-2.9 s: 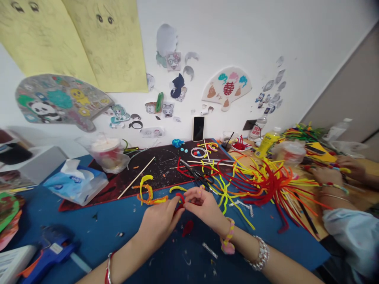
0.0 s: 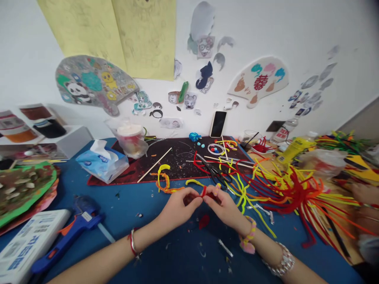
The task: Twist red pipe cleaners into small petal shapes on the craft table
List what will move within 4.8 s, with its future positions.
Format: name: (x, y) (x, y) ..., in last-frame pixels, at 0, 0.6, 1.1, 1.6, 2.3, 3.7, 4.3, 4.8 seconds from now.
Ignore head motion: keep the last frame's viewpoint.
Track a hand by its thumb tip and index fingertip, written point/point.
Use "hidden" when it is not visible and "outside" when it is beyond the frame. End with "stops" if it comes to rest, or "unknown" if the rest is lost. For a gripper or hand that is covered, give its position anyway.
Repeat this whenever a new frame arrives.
red pipe cleaner: (203, 193) (206, 200) (202, 199) (202, 199) (202, 202) (198, 201) stops
left hand: (201, 201)/(202, 203) (202, 204)/(203, 201) (203, 201)/(204, 203) (201, 206)/(202, 212) (200, 198)/(201, 201) (199, 195)/(202, 194) (203, 198)/(202, 192) (210, 210)/(207, 200)

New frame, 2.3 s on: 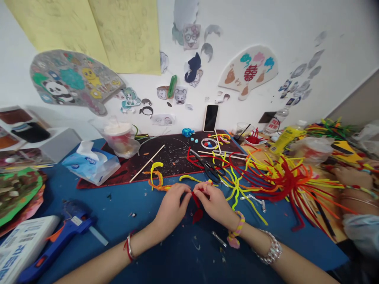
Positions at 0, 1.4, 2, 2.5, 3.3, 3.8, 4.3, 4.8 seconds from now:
left hand: (192, 193)/(194, 196) (190, 190)/(194, 189) (194, 193)/(194, 187) (201, 204)/(200, 195) (197, 197)/(196, 199) (192, 197)/(195, 203) (197, 199)/(196, 204) (194, 203)/(196, 203)

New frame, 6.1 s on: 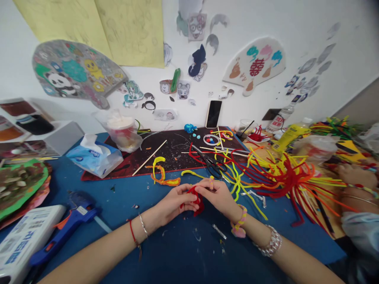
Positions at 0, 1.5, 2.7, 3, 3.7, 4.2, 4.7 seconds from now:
left hand: (198, 199)/(196, 194) (200, 196)/(200, 203) (202, 198)/(198, 215) (199, 197)/(200, 211) (204, 202)/(205, 217) (198, 201)/(190, 204) (187, 196)/(179, 206)
right hand: (198, 188)/(193, 190) (197, 189)/(194, 192) (198, 190)/(194, 193) (197, 189)/(192, 193) (194, 193)/(190, 198) (195, 193)/(199, 206) (193, 202)/(199, 211)

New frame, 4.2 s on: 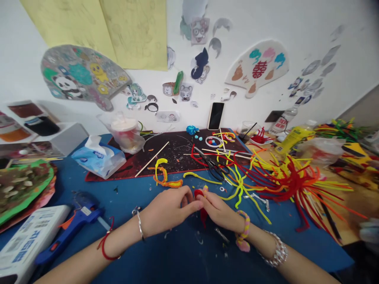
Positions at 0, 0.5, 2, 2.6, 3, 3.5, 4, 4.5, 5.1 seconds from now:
red pipe cleaner: (198, 194) (193, 200) (194, 199) (195, 193) (199, 217) (194, 214) (192, 203) (198, 201) (195, 198)
left hand: (201, 203)/(193, 207) (190, 198)/(182, 208) (195, 198)/(190, 209) (195, 193)/(190, 204) (195, 223)/(193, 235) (191, 211)/(187, 219) (197, 191)/(194, 209) (194, 206)/(192, 207) (197, 196)/(192, 204)
right hand: (198, 196)/(202, 209) (195, 205)/(201, 214) (201, 195)/(199, 194) (200, 196)/(201, 198) (198, 217)/(199, 218) (195, 209)/(199, 213) (200, 197)/(200, 200) (198, 196)/(197, 201) (199, 197)/(195, 199)

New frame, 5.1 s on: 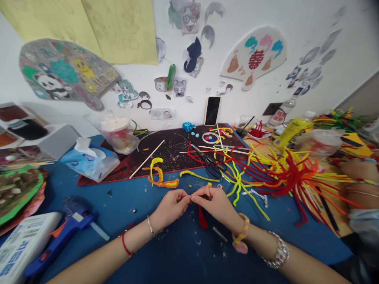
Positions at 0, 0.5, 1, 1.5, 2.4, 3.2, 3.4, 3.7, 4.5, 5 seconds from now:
red pipe cleaner: (191, 198) (187, 200) (191, 196) (192, 194) (193, 199) (190, 204) (187, 210) (184, 205) (192, 200) (190, 194)
left hand: (193, 196)/(189, 205) (191, 194)/(188, 202) (190, 196)/(190, 201) (192, 193)/(190, 197) (192, 198)/(191, 203) (188, 204)/(188, 205) (186, 206)/(187, 211) (188, 199)/(187, 202) (188, 200)/(186, 204) (187, 193)/(184, 198)
right hand: (195, 198)/(191, 199) (195, 196)/(191, 196) (196, 194)/(192, 196) (196, 193)/(195, 189) (196, 198)/(198, 207) (192, 203)/(195, 213) (191, 208)/(194, 215) (192, 205)/(194, 212) (196, 201)/(199, 210) (194, 197)/(199, 210)

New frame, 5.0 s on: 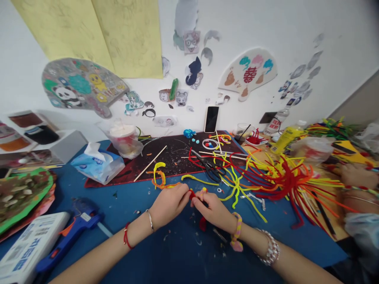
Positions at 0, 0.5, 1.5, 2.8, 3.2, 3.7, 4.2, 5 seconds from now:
red pipe cleaner: (192, 195) (195, 200) (194, 204) (192, 198) (190, 198) (191, 200) (191, 206) (193, 202)
left hand: (189, 194)/(186, 199) (192, 201)/(189, 206) (192, 199)/(186, 207) (193, 200)/(192, 204) (191, 195)/(189, 197) (190, 196)/(186, 201) (189, 203)/(187, 207) (194, 205)/(193, 211)
right hand: (195, 198)/(200, 210) (195, 204)/(203, 214) (194, 206)/(204, 217) (197, 199)/(204, 205) (194, 200)/(197, 208) (192, 203)/(190, 213) (194, 208)/(194, 223) (199, 202)/(201, 218)

